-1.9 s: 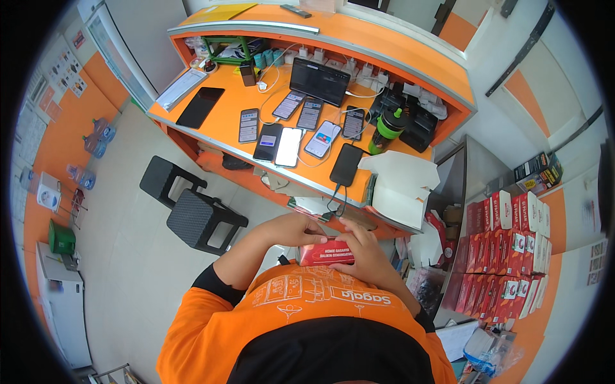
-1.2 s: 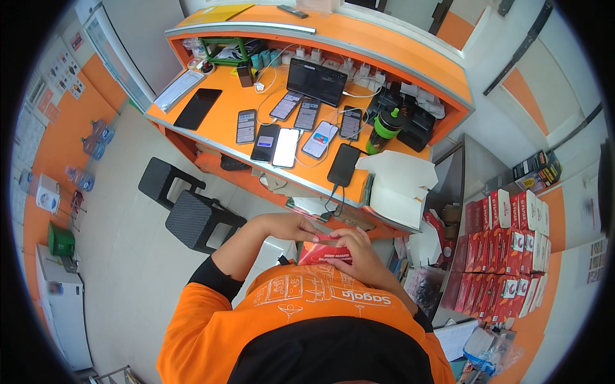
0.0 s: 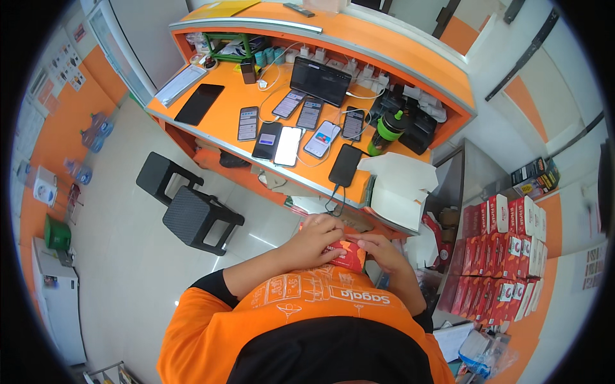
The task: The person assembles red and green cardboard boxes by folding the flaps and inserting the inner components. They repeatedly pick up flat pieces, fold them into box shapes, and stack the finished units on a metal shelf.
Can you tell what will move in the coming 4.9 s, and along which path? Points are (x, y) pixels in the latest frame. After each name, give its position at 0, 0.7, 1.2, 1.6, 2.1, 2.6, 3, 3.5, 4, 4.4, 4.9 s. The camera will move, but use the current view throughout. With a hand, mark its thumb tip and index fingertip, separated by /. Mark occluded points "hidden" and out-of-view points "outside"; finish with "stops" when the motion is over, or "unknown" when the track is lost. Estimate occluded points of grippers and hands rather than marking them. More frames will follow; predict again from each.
red cardboard food box: (338, 252) (331, 249) (328, 256) (330, 252) (348, 241) (382, 231) (405, 239) (412, 243) (441, 239) (452, 213) (460, 211)
left hand: (342, 254)/(341, 240) (354, 254)/(352, 242) (313, 241)/(308, 236) (302, 224)/(306, 230) (332, 225)/(338, 225) (368, 209)/(364, 215) (392, 226)/(393, 226) (395, 227)/(397, 228) (442, 229)/(427, 206) (453, 198)/(442, 191) (460, 201)/(454, 188)
right hand: (358, 239)/(347, 239) (357, 237)/(344, 238) (355, 255)/(344, 246) (355, 252)/(343, 245) (372, 233)/(360, 229) (409, 226)/(393, 224) (425, 232)/(411, 231) (429, 245)/(418, 239) (447, 261)/(452, 247) (450, 265)/(465, 257) (438, 278)/(442, 269)

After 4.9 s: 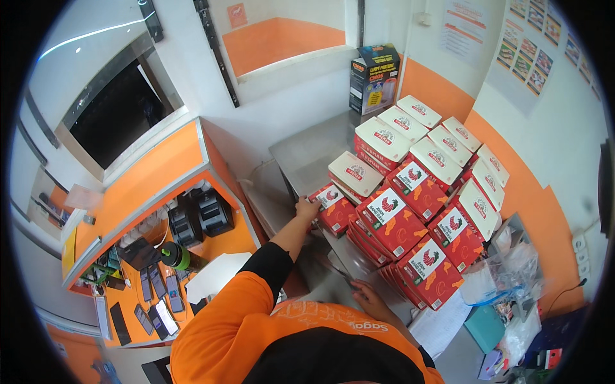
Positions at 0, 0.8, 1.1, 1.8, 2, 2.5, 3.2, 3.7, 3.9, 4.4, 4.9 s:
red and green cardboard box with white inside: (219, 278) (238, 286) (233, 281) (193, 284) (188, 301) (180, 345) (162, 357) (164, 358) (169, 358) (177, 366) (185, 361)
left hand: (319, 203)/(306, 197) (259, 320)/(256, 312) (246, 315)/(244, 312) (234, 325)/(230, 324) (237, 340)/(231, 333) (169, 340)/(180, 333) (170, 358)/(169, 349) (182, 363)/(184, 354) (188, 363)/(189, 353) (201, 367)/(200, 356) (196, 369)/(200, 359)
right hand: (354, 297)/(352, 284) (317, 290)/(313, 284) (295, 294)/(293, 289) (246, 330)/(252, 291) (231, 333)/(241, 301) (210, 366)/(187, 359) (196, 371)/(179, 369) (198, 373)/(182, 370) (201, 371)/(181, 368) (201, 372)/(181, 369) (197, 356)/(191, 340)

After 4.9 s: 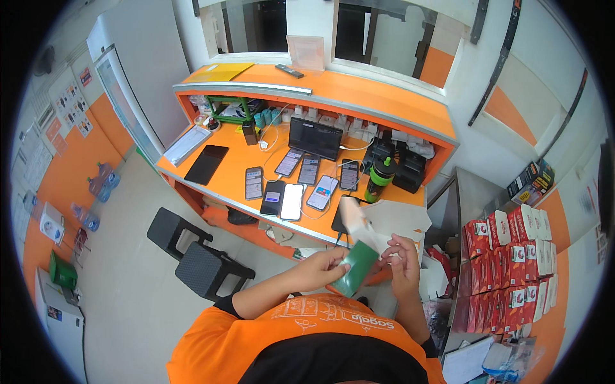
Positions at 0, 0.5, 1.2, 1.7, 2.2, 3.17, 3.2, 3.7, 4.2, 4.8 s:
red and green cardboard box with white inside: (359, 254) (363, 284) (370, 282) (365, 284) (361, 272) (367, 259) (367, 258) (363, 283) (355, 248) (361, 248)
left hand: (348, 268)/(355, 262) (355, 287)/(351, 293) (360, 293)/(348, 297) (359, 295)/(349, 296) (354, 287)/(347, 283) (321, 220)/(337, 217) (322, 222)/(338, 217) (360, 309)/(376, 276) (359, 242)/(366, 246) (366, 262)/(370, 247)
right hand: (396, 255)/(390, 240) (372, 290)/(372, 267) (375, 288)/(379, 276) (369, 293)/(373, 281) (386, 272)/(394, 256) (409, 240)/(412, 231) (407, 240)/(410, 231) (378, 257)/(376, 249) (370, 270)/(390, 257) (373, 275)/(378, 262)

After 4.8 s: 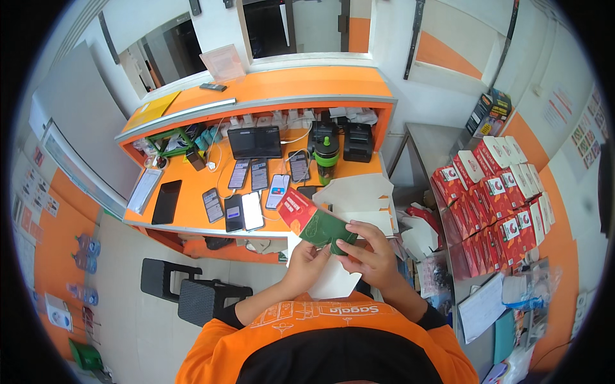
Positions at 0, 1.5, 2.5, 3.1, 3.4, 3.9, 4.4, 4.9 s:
red and green cardboard box with white inside: (320, 235) (320, 247) (337, 266) (332, 238) (328, 239) (324, 242) (330, 245) (333, 247)
left hand: (331, 247)/(329, 231) (301, 236)/(302, 227) (319, 262)/(304, 244) (310, 242)/(288, 223) (310, 242)/(286, 222) (293, 244)/(279, 223) (308, 252)/(294, 228) (310, 256)/(297, 231)
right hand: (342, 257)/(339, 244) (327, 276)/(334, 220) (352, 264)/(342, 248) (354, 234)/(371, 212) (359, 229)/(354, 220) (360, 231)/(356, 217) (369, 238)/(364, 216) (370, 234)/(365, 213)

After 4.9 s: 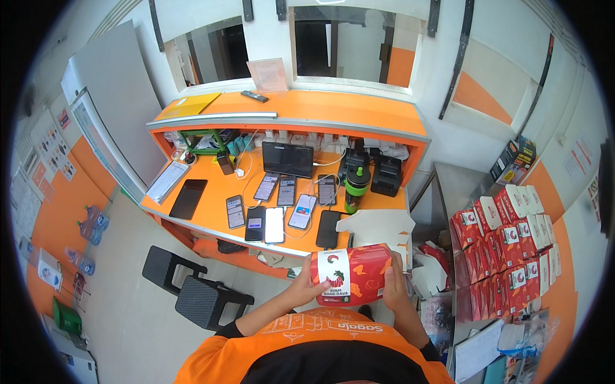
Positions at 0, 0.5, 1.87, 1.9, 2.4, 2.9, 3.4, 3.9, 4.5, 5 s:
red and green cardboard box with white inside: (351, 275) (349, 271) (349, 277) (349, 277) (353, 277) (343, 305) (341, 308) (339, 308) (347, 294) (329, 259)
left hand: (328, 280)/(319, 253) (332, 294)/(314, 262) (320, 266)/(316, 260) (321, 267)/(315, 261) (324, 267)/(321, 256) (330, 294)/(336, 291) (337, 302)/(338, 296) (325, 300)/(336, 298) (307, 277)/(313, 268) (331, 268)/(315, 231)
right hand: (389, 268)/(387, 247) (390, 273)/(390, 259) (367, 288)/(391, 258) (367, 287)/(392, 258) (379, 274)/(385, 260) (362, 292)/(351, 279) (356, 303)/(343, 293) (361, 307)/(348, 299) (376, 294)/(364, 285) (348, 275)/(349, 255)

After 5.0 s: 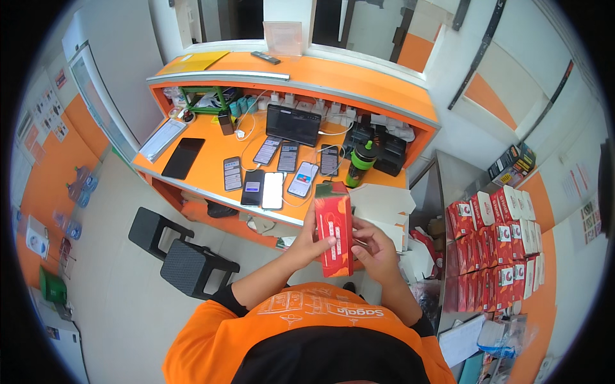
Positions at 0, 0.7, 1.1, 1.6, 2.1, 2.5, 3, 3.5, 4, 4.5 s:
red and green cardboard box with white inside: (333, 230) (345, 234) (336, 232) (338, 236) (337, 232) (331, 229) (330, 232) (340, 232) (400, 247) (441, 207)
left hand: (335, 239)/(318, 200) (340, 270)/(311, 202) (338, 258)/(330, 222) (332, 251)/(327, 219) (331, 245)/(324, 209) (325, 231)/(315, 204) (331, 241)/(317, 211) (311, 220)/(310, 208) (387, 241)/(379, 229) (439, 196)/(428, 197)
right hand: (353, 249)/(354, 227) (377, 238)/(381, 224) (355, 252)/(357, 225) (349, 260)/(360, 226) (346, 257)/(357, 224) (341, 270)/(351, 231) (340, 269)/(349, 235) (337, 273)/(336, 253) (391, 282)/(403, 262) (435, 304)/(442, 293)

